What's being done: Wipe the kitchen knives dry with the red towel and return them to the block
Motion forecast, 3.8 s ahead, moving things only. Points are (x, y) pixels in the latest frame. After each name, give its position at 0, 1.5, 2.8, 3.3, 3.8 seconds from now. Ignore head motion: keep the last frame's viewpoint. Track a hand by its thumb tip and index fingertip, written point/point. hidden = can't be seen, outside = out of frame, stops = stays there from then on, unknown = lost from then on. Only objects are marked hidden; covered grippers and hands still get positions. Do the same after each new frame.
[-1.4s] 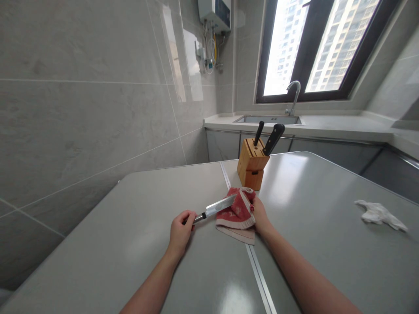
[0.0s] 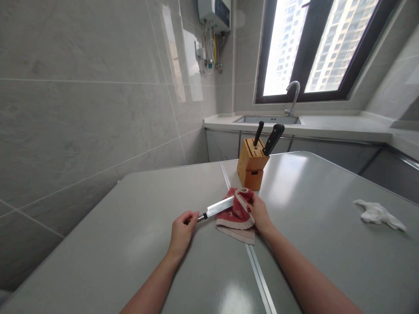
right hand: (241, 196)/(240, 194) (249, 191)/(244, 194) unknown

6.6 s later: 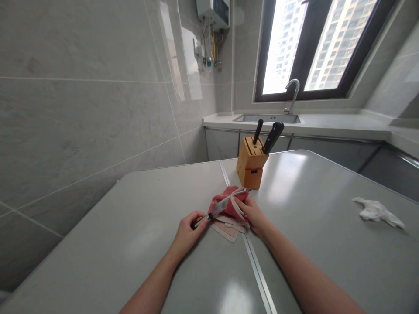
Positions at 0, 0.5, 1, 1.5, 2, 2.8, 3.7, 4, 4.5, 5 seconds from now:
black-handled kitchen knife: (219, 208) (224, 205) (223, 204) (217, 208) (215, 200) (228, 201) (229, 195) (230, 195) (231, 198) (233, 197)
red towel: (229, 211) (229, 214) (227, 215) (235, 213) (238, 209) (226, 218) stops
left hand: (208, 219)/(208, 220) (213, 226)/(212, 225) (212, 224)/(210, 226) (206, 217)/(206, 221) (202, 213)/(202, 216) (216, 226)/(218, 219) (212, 222)/(213, 230) (208, 219)/(210, 230) (210, 220)/(211, 231) (202, 216)/(210, 231)
right hand: (234, 197)/(230, 199) (220, 219)/(219, 215) (224, 208)/(221, 206) (245, 191)/(243, 194) (251, 188)/(249, 193) (221, 213)/(221, 210) (225, 206)/(225, 206) (224, 206)/(223, 206) (219, 218)/(220, 216) (223, 210)/(222, 209)

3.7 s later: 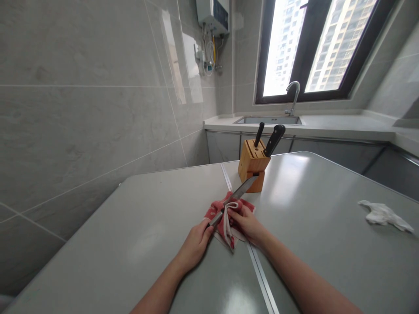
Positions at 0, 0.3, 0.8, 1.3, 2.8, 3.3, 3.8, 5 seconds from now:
left hand: (214, 226)/(215, 234) (210, 223)/(212, 235) (212, 225)/(213, 235) (204, 220)/(212, 236) (207, 219)/(212, 238) (211, 225)/(212, 236) (215, 230)/(213, 236) (208, 223)/(211, 238)
right hand: (227, 210)/(227, 210) (226, 210)/(225, 210) (221, 222)/(222, 220) (225, 214)/(224, 213) (224, 220)/(222, 219) (224, 218)/(223, 216) (224, 221)/(223, 219) (222, 218)/(222, 219)

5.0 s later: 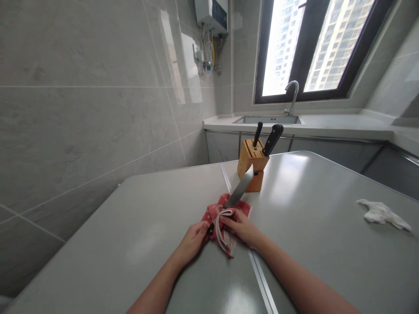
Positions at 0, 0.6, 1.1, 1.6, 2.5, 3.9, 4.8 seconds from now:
left hand: (207, 222)/(210, 238) (208, 222)/(209, 241) (210, 223)/(210, 239) (211, 225)/(209, 237) (216, 235)/(205, 234) (211, 224)/(211, 231) (210, 225)/(211, 240)
right hand: (221, 217)/(221, 219) (220, 221)/(220, 224) (219, 223)/(220, 223) (220, 221)/(219, 218) (218, 226)/(217, 223) (221, 219)/(222, 219) (220, 223)/(219, 221)

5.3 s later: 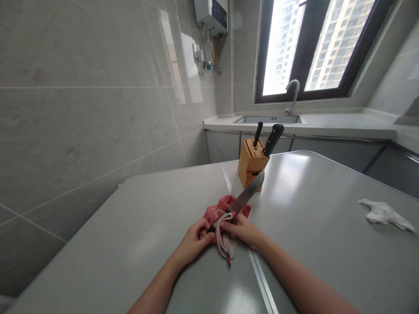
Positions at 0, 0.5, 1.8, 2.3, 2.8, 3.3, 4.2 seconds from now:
left hand: (216, 233)/(210, 234) (217, 235)/(215, 242) (221, 243)/(211, 244) (220, 241)/(213, 242) (220, 241)/(212, 243) (215, 230)/(214, 243) (214, 230)/(214, 242)

